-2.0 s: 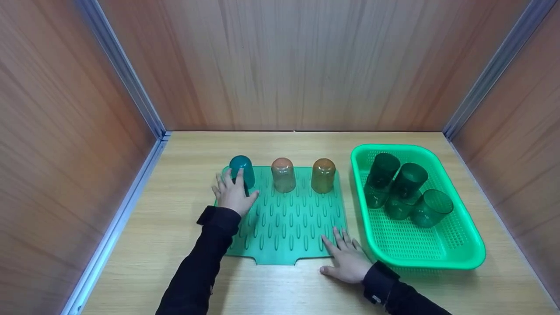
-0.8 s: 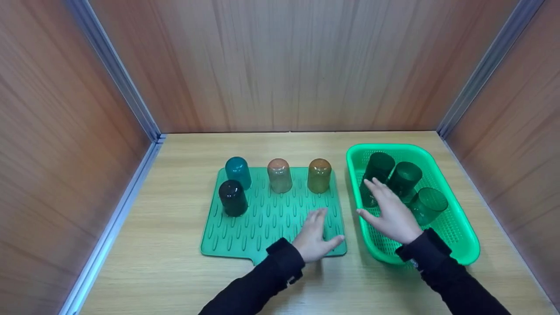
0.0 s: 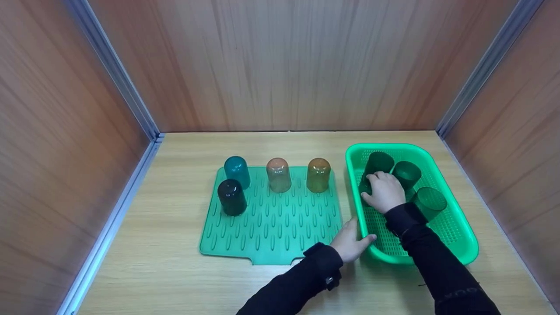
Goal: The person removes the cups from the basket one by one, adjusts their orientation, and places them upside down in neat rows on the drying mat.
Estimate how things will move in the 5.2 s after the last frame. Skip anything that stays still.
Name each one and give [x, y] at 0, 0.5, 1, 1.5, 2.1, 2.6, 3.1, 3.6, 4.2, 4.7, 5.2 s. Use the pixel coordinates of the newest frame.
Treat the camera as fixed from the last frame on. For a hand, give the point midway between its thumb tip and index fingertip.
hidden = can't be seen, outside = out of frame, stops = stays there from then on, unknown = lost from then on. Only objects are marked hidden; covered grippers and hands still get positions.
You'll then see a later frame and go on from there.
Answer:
amber translucent cup: [366, 191] [367, 194] [367, 195] [370, 189] [350, 192] [340, 208] [328, 215] [318, 212] [292, 197] [281, 195] [280, 195]
left hand: [366, 223] [365, 225] [365, 224] [365, 225] [357, 226] [319, 203] [308, 202] [303, 195] [293, 183] [286, 184] [286, 188]
right hand: [363, 185] [363, 192] [365, 197] [368, 188] [351, 200] [338, 217] [323, 225] [319, 228] [314, 245] [313, 253] unknown

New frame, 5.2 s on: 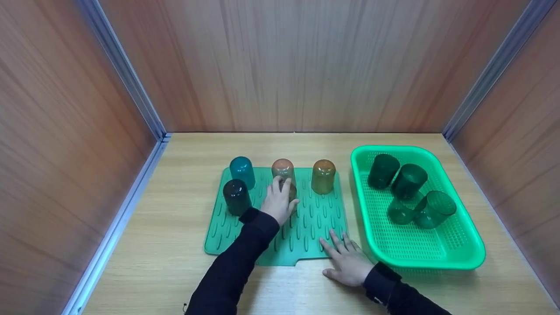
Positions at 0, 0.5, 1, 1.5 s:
left hand: [291, 189] [290, 188] [291, 187] [313, 192]

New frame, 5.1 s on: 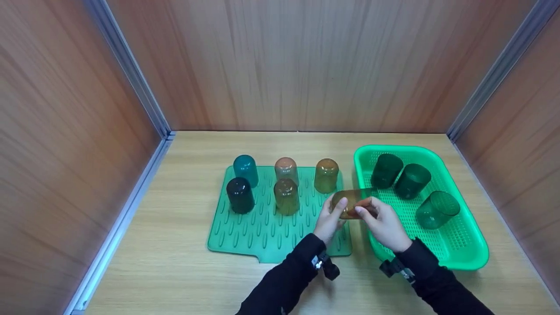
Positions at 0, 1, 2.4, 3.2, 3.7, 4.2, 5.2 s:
amber translucent cup: [354, 203] [334, 210] [330, 195] stops
left hand: [336, 196] [322, 196] [334, 191] [337, 191] [338, 190] [339, 183] [371, 220]
right hand: [351, 208] [332, 218] unknown

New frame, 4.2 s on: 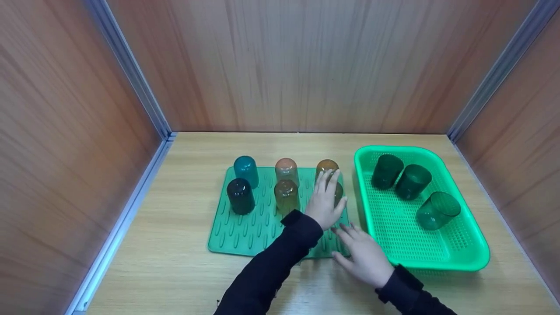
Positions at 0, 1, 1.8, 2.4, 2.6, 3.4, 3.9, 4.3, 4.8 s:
pale pink translucent cup: [438, 211] hidden [436, 210] [428, 211] [420, 209] [374, 206] [352, 218] [340, 226] [329, 226]
left hand: [340, 184] [371, 221] [372, 226] [372, 225] [372, 225] [364, 222] [338, 206] [330, 214] [319, 212]
right hand: [328, 240] [412, 193] [424, 209] [415, 211] [410, 207] [377, 206] [357, 220] [344, 228] [332, 233]

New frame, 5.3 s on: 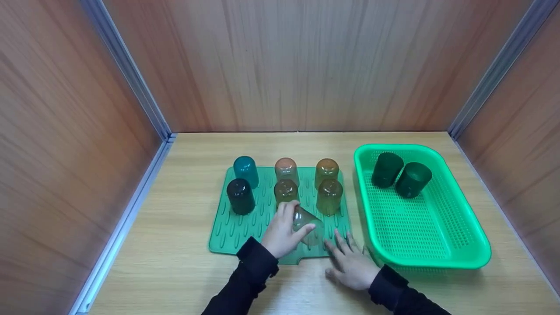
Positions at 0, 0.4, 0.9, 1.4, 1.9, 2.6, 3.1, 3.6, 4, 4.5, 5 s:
pale pink translucent cup: [306, 225] [279, 229] [240, 222] [239, 222] stops
left hand: [302, 214] [279, 219] [247, 216] [244, 215] [248, 210] [296, 219] [322, 234] [357, 235] [368, 226] stops

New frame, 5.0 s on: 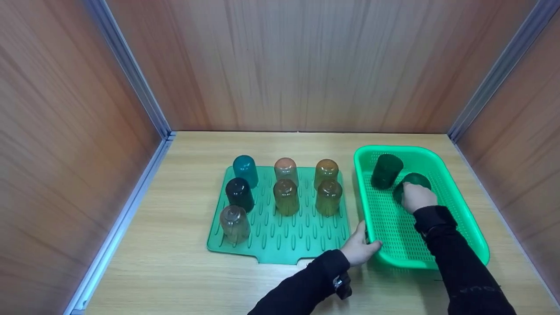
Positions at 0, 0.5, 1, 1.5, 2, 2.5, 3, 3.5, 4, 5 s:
dark smoky translucent cup: [411, 188] [406, 183] [380, 188] [350, 209] [330, 216] [319, 217] [296, 221] [287, 223] stops
left hand: [372, 228] [372, 229] [364, 227] [331, 199] [316, 201] [308, 200] [304, 215] [296, 216] [297, 217] [312, 218]
right hand: [401, 192] [398, 190] [378, 204] [349, 224] [330, 226] [325, 233] [325, 247] [323, 254] [322, 258] [332, 229]

